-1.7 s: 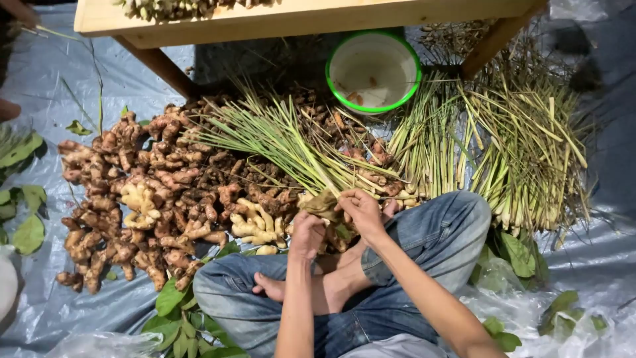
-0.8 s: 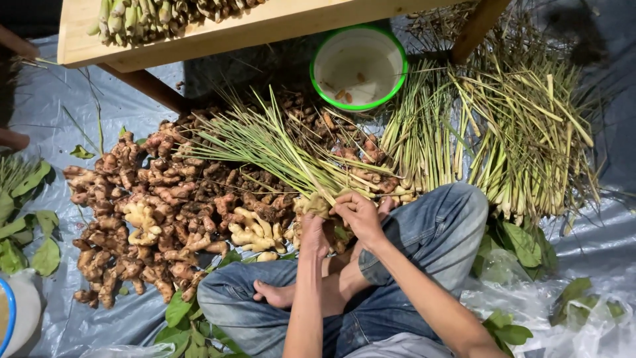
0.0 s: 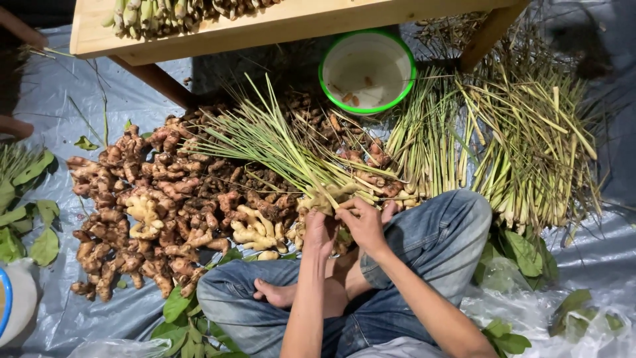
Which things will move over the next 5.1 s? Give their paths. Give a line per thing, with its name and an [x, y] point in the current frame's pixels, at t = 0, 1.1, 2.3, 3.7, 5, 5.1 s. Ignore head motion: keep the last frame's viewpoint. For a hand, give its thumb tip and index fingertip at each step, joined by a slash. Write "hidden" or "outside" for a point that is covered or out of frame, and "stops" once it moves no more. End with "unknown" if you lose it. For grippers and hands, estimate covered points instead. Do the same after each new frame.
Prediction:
tan wiping cloth: [324, 200] [326, 206] [311, 193] [223, 189] [271, 114] [270, 114]
single lemongrass stalk: [295, 159] [287, 164] [284, 174] [321, 213] outside outside
left hand: [331, 202]/[329, 203] [334, 204]/[331, 208] [309, 186]/[311, 186] [223, 187]/[218, 182] [287, 141]/[281, 118] [287, 145]/[282, 117]
right hand: [338, 209]/[337, 205] [338, 212]/[338, 207] [342, 225]/[345, 238] [389, 231]/[392, 241] outside outside

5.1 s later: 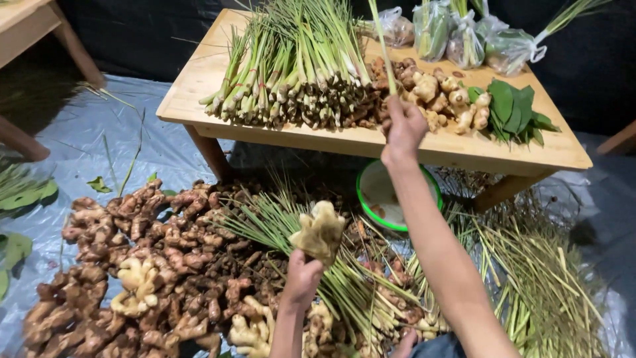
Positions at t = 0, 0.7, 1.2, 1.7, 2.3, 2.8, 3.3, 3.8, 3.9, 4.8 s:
tan wiping cloth: [319, 232] hidden hidden [362, 303] [322, 302] [297, 315] [306, 306] [303, 314] [303, 314] [320, 312]
single lemongrass stalk: [383, 46] [342, 37] [347, 27] [345, 30] hidden hidden hidden hidden hidden hidden
right hand: [391, 101]/[389, 104] [359, 69]/[362, 61] [364, 64]/[366, 57] [379, 65]/[383, 78] [392, 136]/[394, 131] [366, 318]/[364, 315] [372, 314]/[376, 315] [374, 319]/[375, 312] [375, 319]/[376, 310] [422, 295]/[418, 290]

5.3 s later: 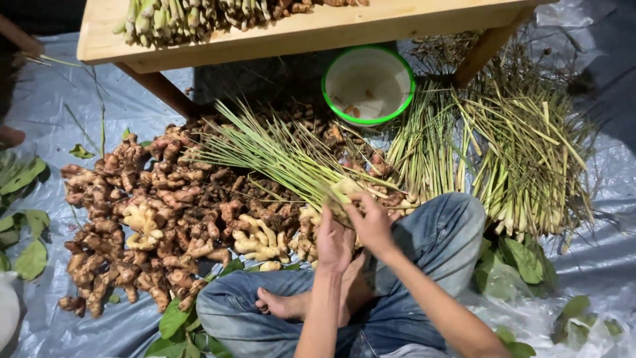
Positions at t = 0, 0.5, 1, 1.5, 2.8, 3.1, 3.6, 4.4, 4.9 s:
tan wiping cloth: [341, 199] [325, 207] [325, 205] [317, 198] [316, 199] [304, 200] [308, 196] [319, 220] [324, 237]
small bunch of lemongrass stalks: [295, 165] [281, 170] [272, 172] [267, 185] [269, 179] [266, 171] [269, 163] [266, 184] [273, 185]
left hand: [317, 203]/[338, 195] [312, 203]/[320, 208] [302, 209]/[314, 201] [299, 205]/[308, 200] [309, 205]/[318, 202] [307, 201]/[308, 199] [315, 198]/[311, 188] [259, 181]/[275, 181] [273, 184]/[286, 189]
right hand: [347, 200]/[348, 191] [335, 207]/[339, 204] [330, 208]/[333, 204] [328, 217]/[332, 210] [333, 213]/[337, 218] [335, 209]/[337, 202] [317, 223]/[324, 204] [328, 227]/[326, 221] [325, 236]/[322, 229]

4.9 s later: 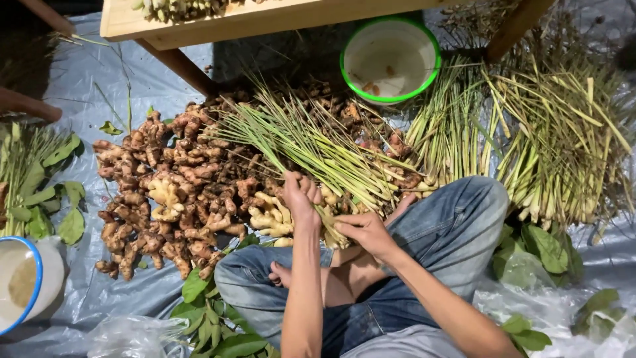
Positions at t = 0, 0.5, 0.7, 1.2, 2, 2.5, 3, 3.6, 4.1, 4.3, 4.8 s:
tan wiping cloth: [334, 227] [340, 236] [355, 217] [350, 215] [366, 229] [354, 232] [351, 232] [351, 244] [358, 252] [356, 258] [353, 263]
small bunch of lemongrass stalks: [284, 172] [280, 171] [279, 167] [320, 173] [307, 173] [313, 168] [319, 165] [321, 171] [317, 173] [320, 175] [320, 178]
left hand: [284, 171]/[297, 177] [276, 169]/[290, 172] [276, 166]/[292, 171] [344, 196]/[345, 191] [303, 166]/[327, 164] [301, 166]/[322, 160] [313, 165]/[331, 180] [318, 169]/[332, 183] [311, 167]/[327, 176] stops
right hand: [335, 226]/[332, 218] [349, 236]/[342, 231] [364, 211]/[355, 208] [363, 203]/[363, 207] [370, 224]/[360, 212] [344, 233]/[345, 220] [346, 223]/[347, 233] [348, 228]/[353, 241] [356, 238]/[357, 251] [352, 247]/[352, 255] [348, 247]/[349, 254]

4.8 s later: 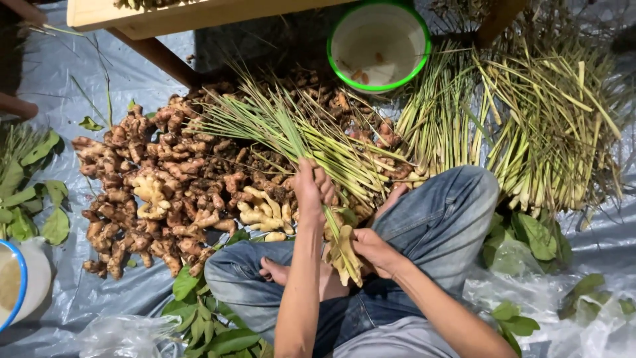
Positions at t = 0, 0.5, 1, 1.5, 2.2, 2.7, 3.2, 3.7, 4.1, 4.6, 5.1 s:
tan wiping cloth: [344, 252] [346, 246] [353, 246] [350, 228] [340, 212] [338, 217] [340, 203] [336, 180] [344, 162] [398, 102] [403, 151]
small bunch of lemongrass stalks: [308, 166] [305, 159] [295, 160] [305, 146] [321, 135] [305, 147] [315, 141] [336, 145] [351, 144] [374, 161] [289, 144]
left hand: [299, 156]/[315, 164] [296, 150]/[314, 158] [276, 144]/[296, 140] [333, 189]/[338, 185] [333, 191]/[334, 190] [322, 184]/[325, 186] [325, 193]/[326, 193] [337, 205]/[340, 219] [337, 205]/[343, 222] [333, 225]/[338, 236] [313, 185]/[315, 181]
right hand: [339, 236]/[340, 243] [344, 239]/[345, 242] [353, 241]/[351, 243] [351, 218]/[349, 226] [338, 209]/[350, 224] [330, 221]/[338, 230] [346, 187]/[340, 196] [339, 165]/[331, 173] [354, 132]/[348, 135] [426, 88]/[419, 83] [419, 144]/[410, 142]

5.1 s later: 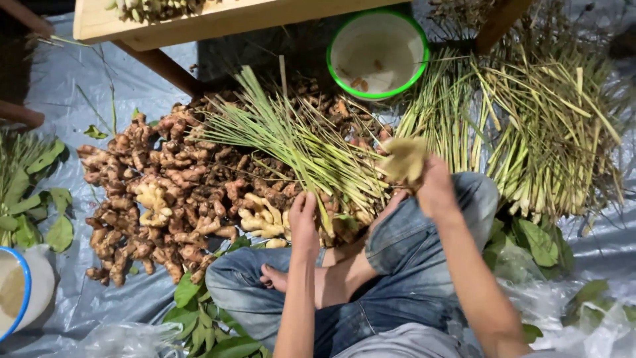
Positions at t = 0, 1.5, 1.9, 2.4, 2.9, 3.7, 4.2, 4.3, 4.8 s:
tan wiping cloth: [402, 161] [352, 203] [353, 202] [353, 202] [353, 204] [355, 203] [354, 206] [354, 205] [356, 211]
small bunch of lemongrass stalks: [291, 154] [313, 153] [311, 155] [311, 156] [310, 156] [308, 156] [314, 159] [316, 159] [343, 151]
left hand: [315, 194]/[316, 190] [336, 190]/[336, 188] [336, 189]/[337, 187] [338, 190]/[336, 186] [334, 189]/[334, 183] [334, 191]/[335, 181] [335, 190]/[336, 183] [337, 191]/[337, 185] [342, 198]/[349, 191]
right hand: [417, 155]/[409, 153] [342, 202]/[346, 203] [346, 201]/[349, 201] [344, 198]/[347, 201] [346, 204]/[350, 205] [351, 202]/[353, 204] [348, 206]/[352, 209] [346, 206]/[350, 208] [346, 192]/[351, 195]

